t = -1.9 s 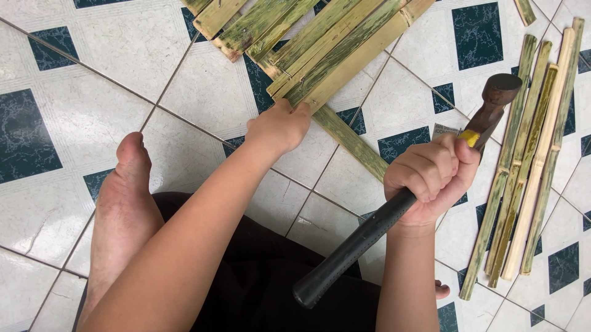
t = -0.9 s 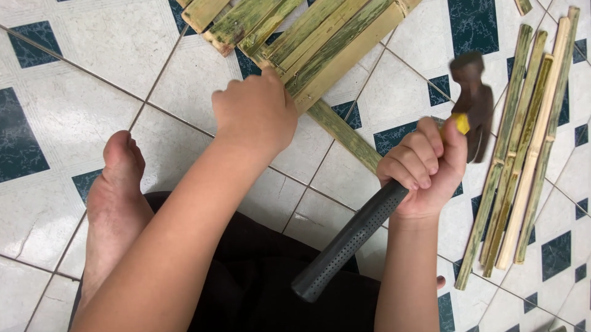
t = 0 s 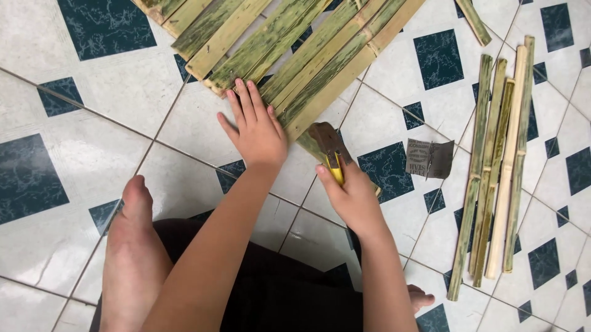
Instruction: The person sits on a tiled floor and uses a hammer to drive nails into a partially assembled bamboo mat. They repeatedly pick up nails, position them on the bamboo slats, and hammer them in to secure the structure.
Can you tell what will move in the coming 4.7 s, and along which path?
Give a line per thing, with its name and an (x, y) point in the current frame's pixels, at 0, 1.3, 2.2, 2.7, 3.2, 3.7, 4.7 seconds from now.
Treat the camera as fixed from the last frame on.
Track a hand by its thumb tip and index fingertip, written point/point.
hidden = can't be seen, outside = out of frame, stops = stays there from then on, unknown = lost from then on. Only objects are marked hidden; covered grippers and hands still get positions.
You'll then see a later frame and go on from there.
claw hammer with yellow and black handle: (339, 177) (325, 186) (329, 190) (334, 187) (333, 181) (334, 181) (328, 165)
left hand: (270, 104)/(251, 79) (270, 104)/(253, 80) (274, 104)/(260, 80) stops
right hand: (321, 164)/(327, 173) (309, 176)/(325, 159) (312, 177)/(321, 158) (316, 172)/(325, 154) (312, 169)/(322, 154) (316, 174)/(326, 158) (308, 137)/(325, 136)

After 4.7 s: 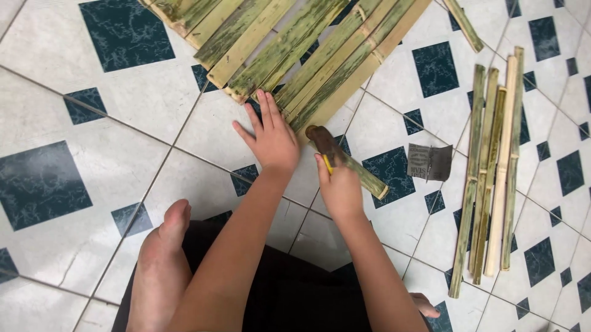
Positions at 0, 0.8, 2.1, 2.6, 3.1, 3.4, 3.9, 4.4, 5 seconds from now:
claw hammer with yellow and black handle: (332, 172) (343, 173) (331, 173) (334, 166) (345, 169) (331, 176) (334, 172) (360, 179) (391, 265)
left hand: (279, 115)/(266, 91) (276, 115)/(263, 92) (276, 116)/(266, 94) (279, 117)/(266, 93) (275, 116)/(265, 92) (276, 118)/(267, 93) (274, 116)/(266, 91) (251, 115)/(245, 97) (317, 148)/(301, 133)
right hand: (313, 146)/(328, 145) (319, 149)/(334, 149) (312, 153)/(324, 167) (325, 162)/(332, 165) (332, 162)/(339, 166) (324, 168)/(327, 171) (321, 161)/(325, 170) (344, 171)/(348, 175) (336, 254)/(338, 247)

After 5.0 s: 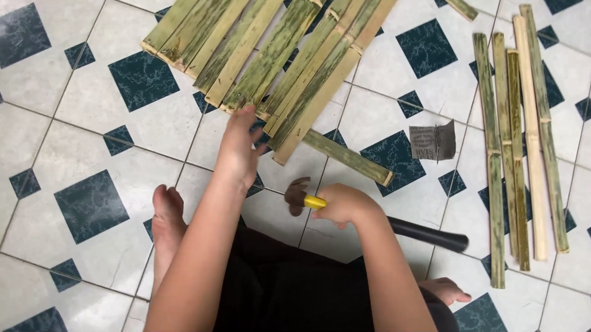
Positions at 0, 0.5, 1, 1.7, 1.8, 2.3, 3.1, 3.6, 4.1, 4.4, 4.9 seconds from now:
claw hammer with yellow and black handle: (360, 217) (319, 206) (317, 200) stops
partially assembled bamboo slat mat: (272, 51) (272, 51) (272, 51) (264, 38) (266, 38) (269, 33) (271, 21) stops
left hand: (248, 111)/(249, 106) (217, 91)/(215, 97) (224, 97)/(229, 100) (247, 94)/(246, 93) (250, 92)/(250, 91) (270, 93)/(276, 89) (265, 125)/(261, 117) (256, 121)/(261, 113) (289, 97)/(285, 91) (294, 95)/(288, 89) (275, 86)/(268, 95)
right hand: (315, 215)/(322, 212) (299, 196)/(309, 200) (335, 154)/(342, 136) (328, 165)/(338, 151) (331, 165)/(338, 154) (363, 150)/(366, 150) (307, 176)/(311, 165) (301, 179)/(303, 170) (298, 182)/(301, 174) stops

